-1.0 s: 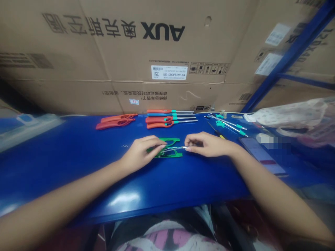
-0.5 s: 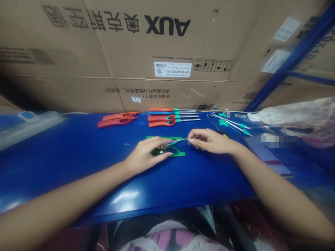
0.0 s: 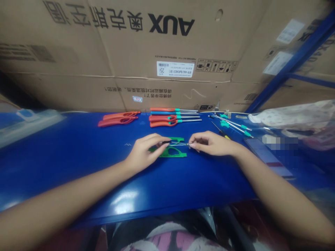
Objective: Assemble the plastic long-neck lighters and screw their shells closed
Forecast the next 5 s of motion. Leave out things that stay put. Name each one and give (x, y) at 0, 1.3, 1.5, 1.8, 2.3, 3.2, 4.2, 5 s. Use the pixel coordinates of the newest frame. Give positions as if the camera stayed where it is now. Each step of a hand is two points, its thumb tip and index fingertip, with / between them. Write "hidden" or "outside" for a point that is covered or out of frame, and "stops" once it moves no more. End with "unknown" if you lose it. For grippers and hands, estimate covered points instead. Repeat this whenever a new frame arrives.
metal lighter neck tube with wire: (191, 144) (191, 146) (190, 149) (190, 151) (192, 153) (191, 154) (189, 155) (187, 152)
left hand: (168, 146)/(171, 141) (166, 147)/(170, 146) (165, 149)/(168, 149) (164, 150)/(168, 149) (165, 151)/(167, 151) (158, 159)/(163, 156) (158, 156)/(168, 155) (157, 158)/(167, 152)
right hand: (190, 146)/(191, 148) (192, 149)/(184, 147) (191, 151)/(183, 151) (191, 153)/(182, 154) (191, 156)/(183, 157) (192, 156)/(183, 157) (189, 157)/(186, 157) (189, 154)/(187, 155)

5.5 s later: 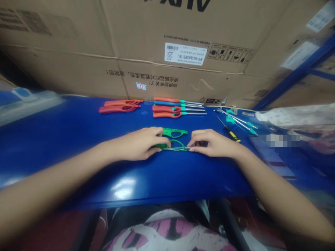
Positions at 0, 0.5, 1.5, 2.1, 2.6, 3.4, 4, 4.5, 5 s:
left hand: (161, 149)/(170, 148) (161, 149)/(170, 149) (164, 153)/(173, 152) (168, 154)/(174, 152) (172, 151)/(173, 152) (167, 154)/(173, 155) (166, 155)/(173, 157) (166, 155)/(173, 157) (171, 157)/(172, 157)
right hand: (191, 150)/(190, 150) (191, 150)/(188, 151) (191, 151)/(192, 150) (187, 153)/(186, 152) (183, 152)/(186, 151) (180, 156)/(183, 153) (179, 152)/(182, 151) (180, 151)/(181, 153) (186, 152)/(184, 153)

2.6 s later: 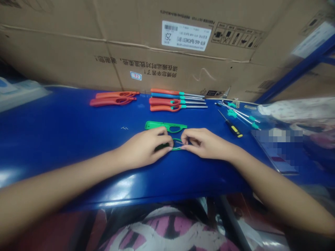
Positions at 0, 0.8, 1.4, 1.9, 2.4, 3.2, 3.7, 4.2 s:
left hand: (171, 148)/(172, 148) (165, 151)/(172, 151) (164, 151)/(171, 154) (164, 152)/(171, 154) (169, 154)/(171, 154) (167, 154)/(170, 155) stops

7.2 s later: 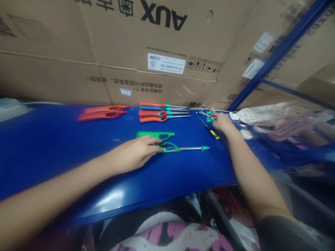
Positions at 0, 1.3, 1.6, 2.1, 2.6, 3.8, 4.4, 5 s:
metal lighter neck tube with wire: (193, 149) (193, 149) (193, 149) (183, 148) (182, 148) (189, 148) hidden hidden
small teal plastic trigger: (214, 119) (179, 130) (178, 135) hidden hidden (177, 135) (169, 145) (167, 148)
left hand: (155, 152)/(164, 152) (164, 150)/(167, 148) (165, 150)/(168, 150) (165, 150)/(167, 148) (163, 152)/(166, 151) (165, 153)/(167, 145) (165, 153)/(163, 145) (165, 155)/(164, 147)
right hand: (213, 123)/(208, 118) (180, 134)/(174, 130) (180, 135)/(175, 131) (172, 152)/(171, 150) (173, 154)/(173, 153) (181, 137)/(181, 138) (176, 146)/(175, 148) (173, 149)/(174, 151)

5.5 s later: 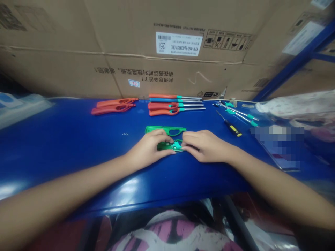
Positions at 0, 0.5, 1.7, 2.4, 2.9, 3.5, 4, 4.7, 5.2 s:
right hand: (184, 147)/(186, 150) (184, 147)/(186, 151) (186, 149)/(187, 152) (188, 146)/(186, 151) (187, 148)/(185, 151) (185, 148)/(184, 147) (186, 151)/(189, 148) (191, 148)/(195, 148) (189, 145)/(193, 143)

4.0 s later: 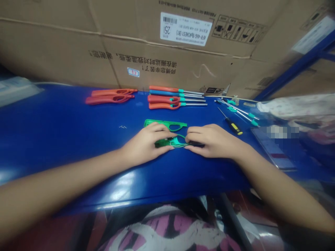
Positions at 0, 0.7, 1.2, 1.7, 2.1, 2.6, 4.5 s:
green lighter shell half with inner parts: (167, 143) (171, 142) (170, 141) (172, 139) stops
left hand: (173, 146)/(178, 137) (173, 147)/(179, 143) (171, 145)/(179, 139) (168, 141)/(172, 136) (167, 143)/(169, 137) (165, 142)/(170, 136) (167, 142)/(172, 137)
right hand: (187, 147)/(190, 145) (192, 144)/(195, 144) (190, 141)/(194, 140) (190, 134)/(184, 130) (186, 151)/(172, 140) (188, 139)/(176, 124) (231, 89)/(235, 87)

